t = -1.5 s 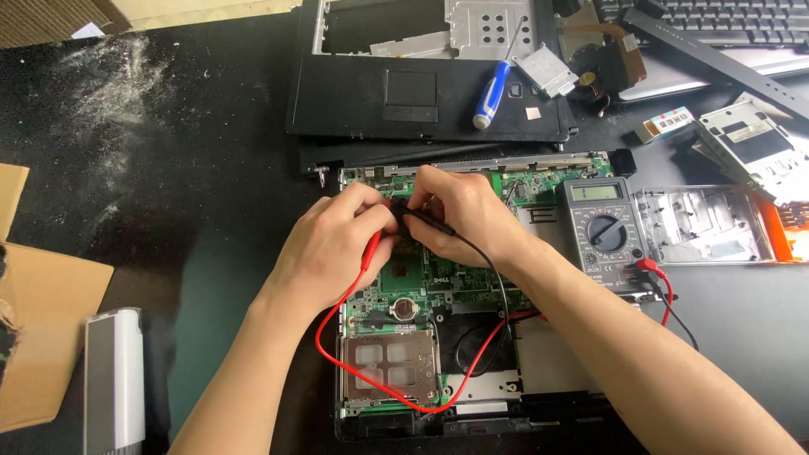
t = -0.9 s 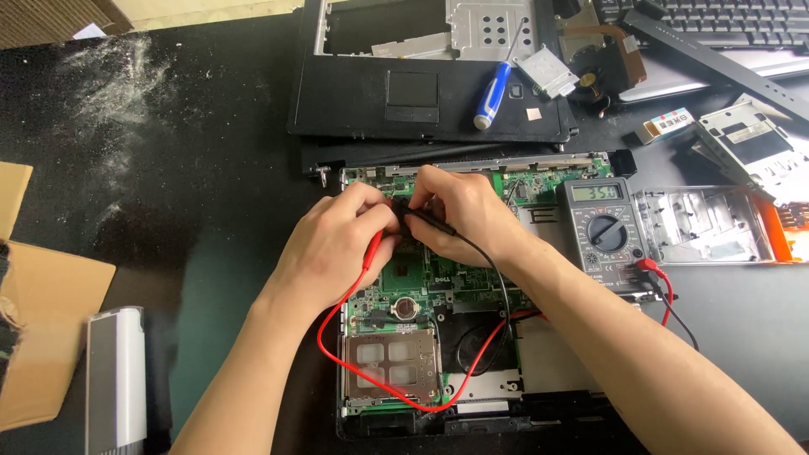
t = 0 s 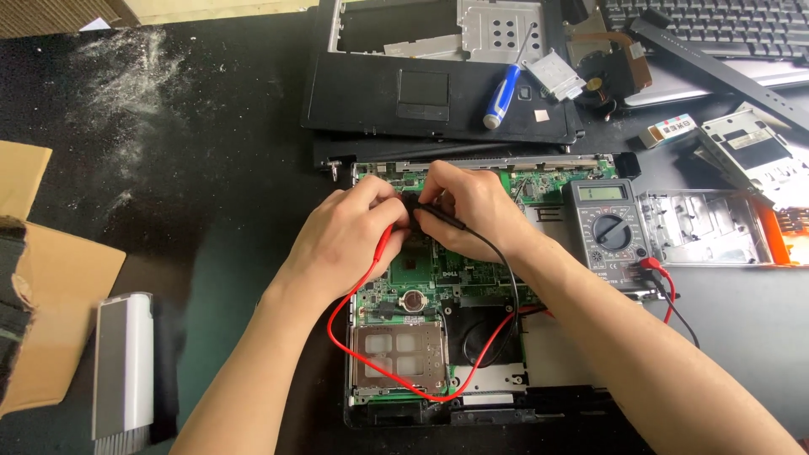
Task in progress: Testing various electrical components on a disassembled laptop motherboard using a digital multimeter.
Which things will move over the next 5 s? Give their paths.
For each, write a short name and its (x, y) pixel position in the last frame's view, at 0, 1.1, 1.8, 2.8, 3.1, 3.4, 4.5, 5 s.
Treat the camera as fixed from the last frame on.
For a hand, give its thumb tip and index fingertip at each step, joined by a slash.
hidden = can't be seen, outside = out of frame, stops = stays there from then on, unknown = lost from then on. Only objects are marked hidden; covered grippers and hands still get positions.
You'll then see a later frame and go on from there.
red multimeter probe: (384, 238) (382, 237) (380, 228) (378, 223) (377, 225) (378, 225) (380, 233) (381, 239)
left hand: (398, 230)/(396, 229) (398, 230)/(396, 228) (394, 215)/(397, 221) (396, 203)/(397, 212) (395, 205)/(399, 214) (396, 206)/(397, 213) (394, 221)/(397, 220) (395, 230)/(398, 226)

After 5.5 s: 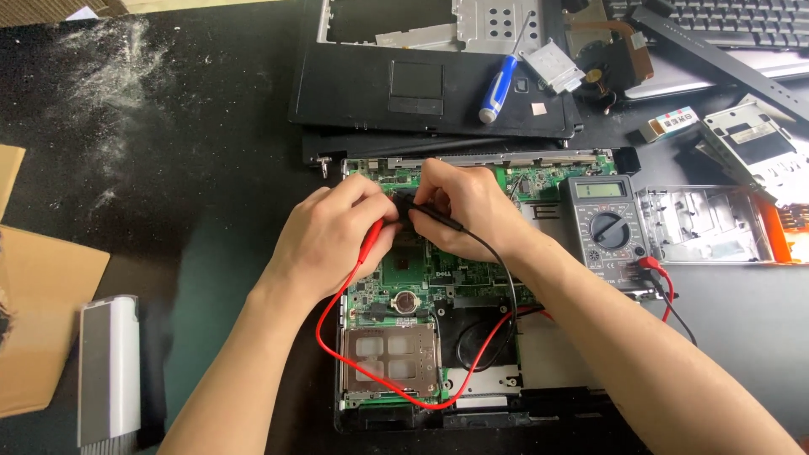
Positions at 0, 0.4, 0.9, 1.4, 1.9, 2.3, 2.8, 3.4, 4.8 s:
left hand: (388, 225)/(388, 222) (388, 222)/(391, 222) (388, 223)/(390, 223) (389, 225)/(390, 222) (388, 228)/(388, 226) (388, 228)/(388, 226) (385, 217)/(390, 219) (389, 204)/(396, 212) (391, 207)/(395, 214)

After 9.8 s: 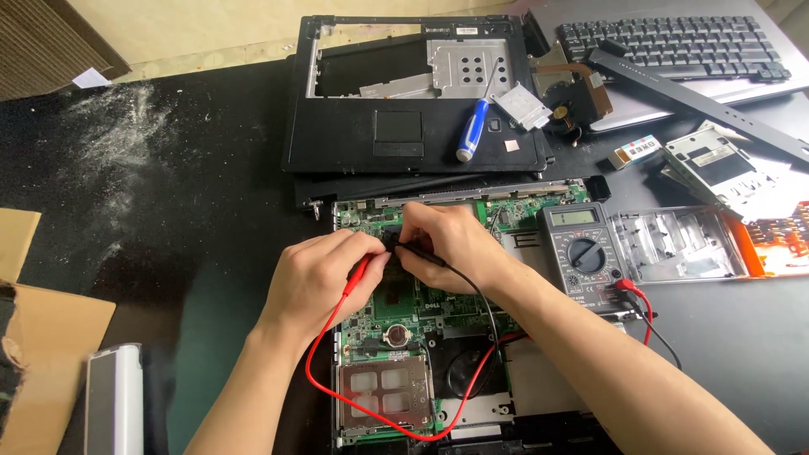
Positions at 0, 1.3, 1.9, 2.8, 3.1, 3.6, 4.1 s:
red multimeter probe: (358, 273) (358, 272) (357, 273) (359, 275) (356, 273) (353, 279) (253, 212)
black multimeter probe: (422, 254) (421, 253) (420, 253) (419, 253) (416, 251) (422, 238) (443, 194)
left hand: (377, 250)/(382, 258) (376, 251)/(381, 259) (375, 251)/(379, 259) (378, 253)/(380, 262) (375, 252)/(377, 260) (375, 255)/(371, 263) (264, 196)/(263, 193)
right hand: (400, 250)/(404, 244) (398, 253)/(403, 244) (399, 252)/(404, 243) (400, 251)/(402, 244) (398, 253)/(401, 241) (400, 242)/(403, 228) (429, 181)/(436, 187)

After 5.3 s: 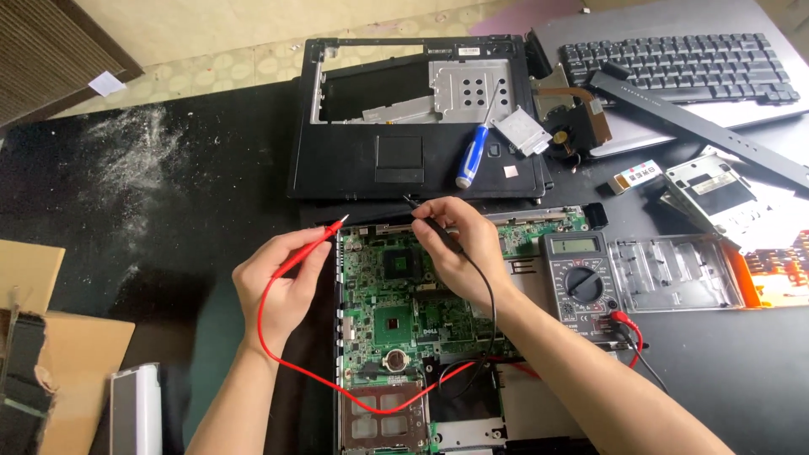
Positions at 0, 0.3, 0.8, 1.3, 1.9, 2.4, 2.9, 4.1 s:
red multimeter probe: (307, 248) (328, 258) (334, 276) (348, 278) stops
black multimeter probe: (436, 227) (430, 247) (422, 252) (422, 253) (425, 253) (427, 257) stops
left hand: (328, 242)/(320, 235) (347, 252)/(348, 244) (354, 269)/(361, 263) (361, 274)/(369, 270) stops
right hand: (419, 220)/(417, 213) (402, 230)/(394, 236) (403, 234)/(394, 253) (399, 234)/(393, 255) (402, 232)/(398, 257) (395, 238)/(403, 267) stops

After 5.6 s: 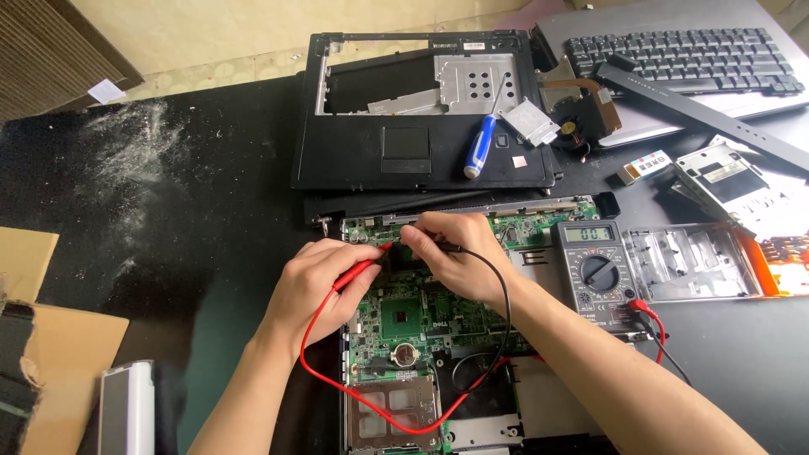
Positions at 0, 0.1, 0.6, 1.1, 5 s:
red multimeter probe: (358, 268) (357, 267) (356, 268) (358, 266) (724, 251)
black multimeter probe: (437, 245) (436, 245) (437, 244) (436, 244) (670, 238)
left hand: (373, 263)/(381, 256) (373, 261)/(381, 257) (373, 262)/(381, 257) (375, 262)/(384, 256) (536, 412)/(556, 336)
right hand: (406, 225)/(415, 255) (404, 225)/(417, 255) (402, 226)/(414, 256) (403, 226)/(413, 253) (688, 260)/(616, 253)

